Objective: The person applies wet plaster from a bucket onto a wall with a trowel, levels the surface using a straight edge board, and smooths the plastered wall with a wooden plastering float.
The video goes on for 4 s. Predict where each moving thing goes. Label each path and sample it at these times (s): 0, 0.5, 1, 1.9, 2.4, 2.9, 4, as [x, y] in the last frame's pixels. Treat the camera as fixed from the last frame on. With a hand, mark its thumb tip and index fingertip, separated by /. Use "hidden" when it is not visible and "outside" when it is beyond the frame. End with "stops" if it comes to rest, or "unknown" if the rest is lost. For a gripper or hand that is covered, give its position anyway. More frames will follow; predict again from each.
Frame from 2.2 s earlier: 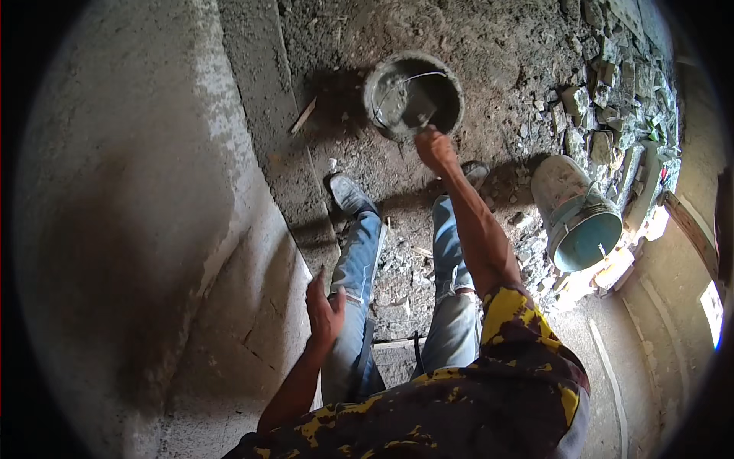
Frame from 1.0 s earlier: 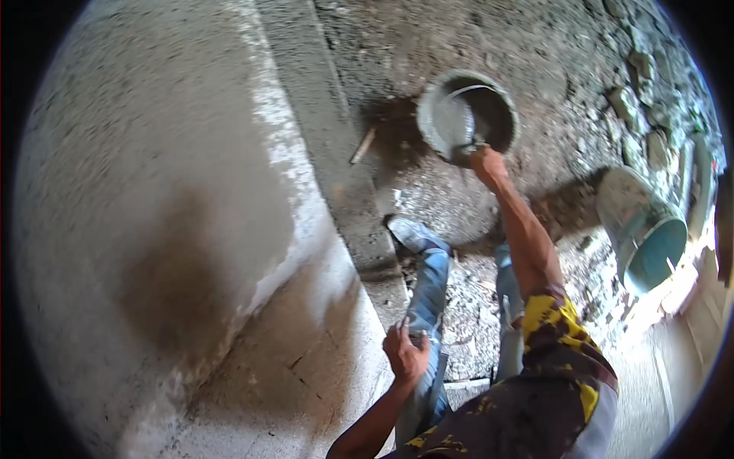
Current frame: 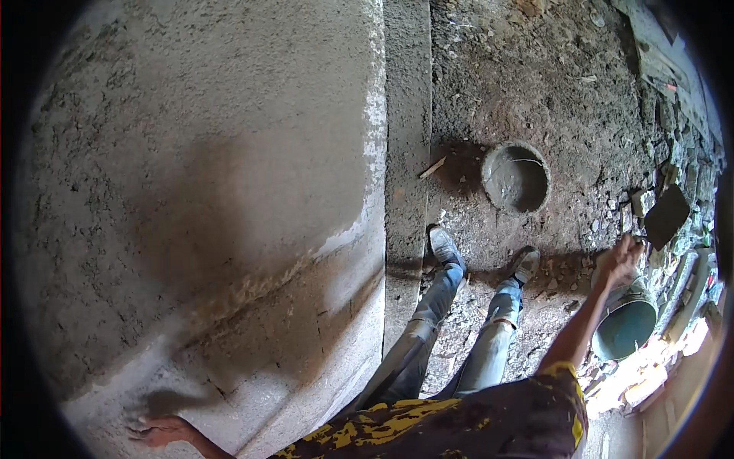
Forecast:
metal plastering trowel: [662, 221] [402, 221] [518, 194] [625, 263] [492, 233] [520, 194] [386, 250]
left hand: [144, 413]/[129, 423] [145, 399]/[132, 412] [132, 392]/[120, 403] [140, 393]/[128, 410] [139, 395]/[131, 408] unknown
right hand: [623, 236]/[625, 236] [405, 261]/[407, 261] [522, 208]/[523, 208] [568, 261]/[575, 259] [485, 272]/[487, 271] [523, 222]/[525, 222] [386, 288]/[388, 284]

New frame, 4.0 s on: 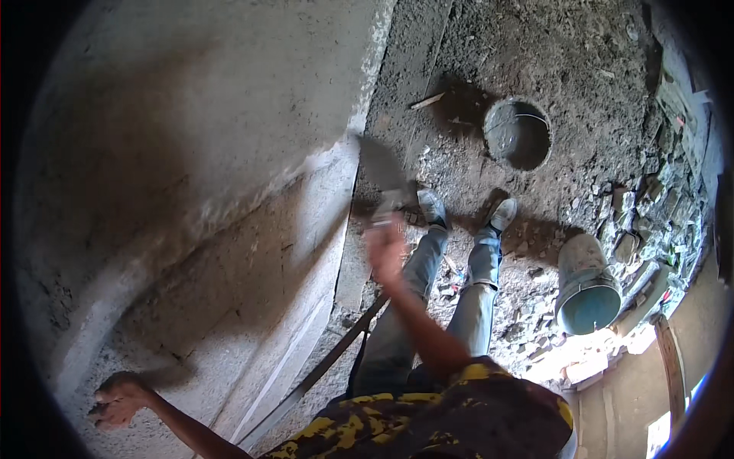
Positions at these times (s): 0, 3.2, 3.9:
metal plastering trowel: [383, 176] hidden [527, 139]
right hand: [379, 223]/[381, 217] [404, 163]/[409, 159] [523, 156]/[524, 159]

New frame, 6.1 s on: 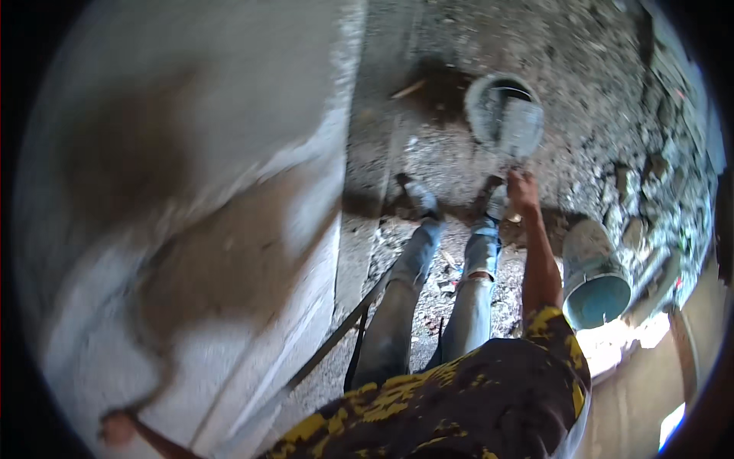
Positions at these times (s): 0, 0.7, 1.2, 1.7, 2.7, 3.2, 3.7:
metal plastering trowel: [521, 135] [187, 219] [392, 149] [528, 127] [296, 233] [508, 110] [506, 136]
right hand: [516, 173]/[513, 176] [214, 270]/[217, 258] [502, 138]/[507, 143] [524, 163]/[523, 170] [308, 287]/[310, 280] [508, 129]/[512, 133] [511, 173]/[510, 174]

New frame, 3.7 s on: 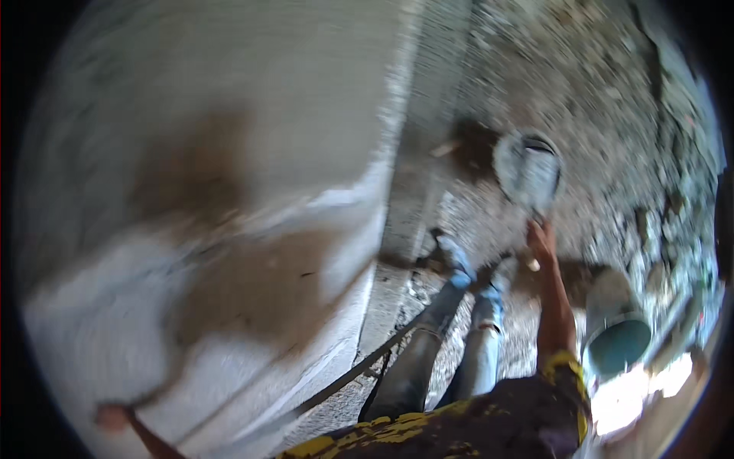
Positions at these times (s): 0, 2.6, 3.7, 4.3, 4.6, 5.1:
metal plastering trowel: [536, 186] [294, 218] [535, 182] hidden [312, 229] [555, 178]
right hand: [540, 221]/[539, 223] [324, 267]/[326, 263] [529, 214]/[530, 212] [530, 137]/[543, 147] [324, 293]/[333, 279] [546, 191]/[550, 195]

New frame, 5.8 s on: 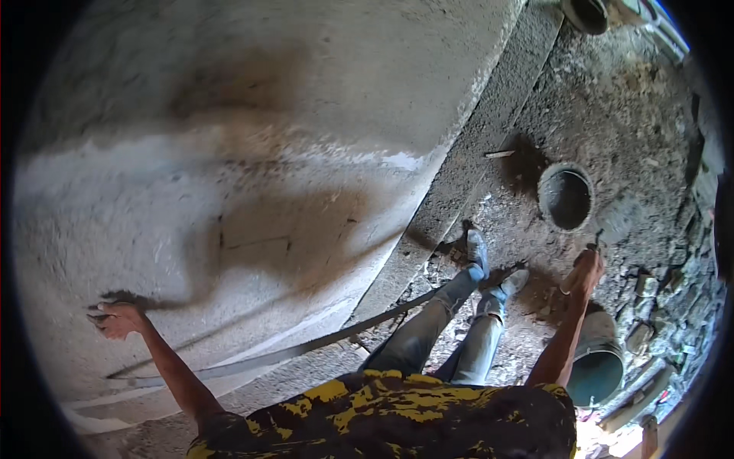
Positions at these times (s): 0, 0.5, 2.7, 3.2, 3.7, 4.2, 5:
metal plastering trowel: [614, 225] hidden [562, 221] [552, 195] [646, 215] [617, 212] [587, 209]
left hand: [101, 300]/[95, 317] [98, 331]/[94, 341] [106, 325]/[96, 328] unknown
right hand: [596, 256]/[589, 257] [422, 225]/[432, 219] [562, 236]/[561, 243] [550, 223]/[553, 224] [624, 246]/[620, 241] [457, 163]/[471, 161] [579, 218]/[583, 221]

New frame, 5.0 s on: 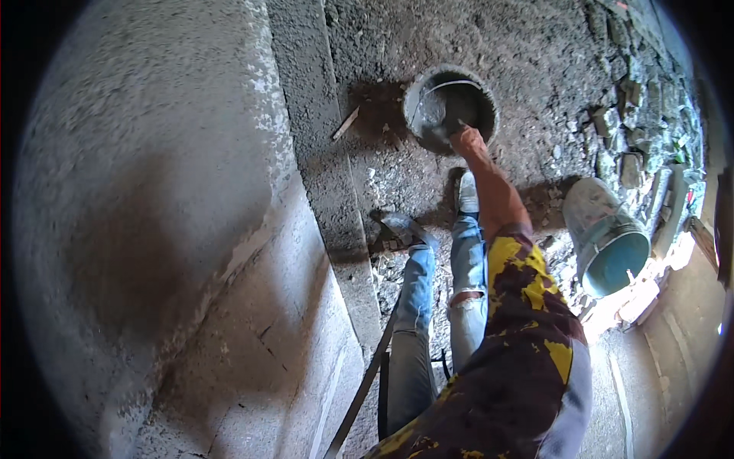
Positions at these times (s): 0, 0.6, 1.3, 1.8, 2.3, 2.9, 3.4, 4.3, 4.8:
metal plastering trowel: [454, 119] [449, 138] [433, 151] [422, 160] [402, 148] [583, 86] [492, 113] [412, 143] [416, 151]
right hand: [454, 135]/[459, 134] [464, 179]/[457, 186] [88, 177]/[95, 157] [430, 205]/[434, 202] [418, 176]/[419, 170] [582, 152]/[567, 146] [198, 394]/[207, 380] [421, 157]/[425, 155] [444, 186]/[447, 180]

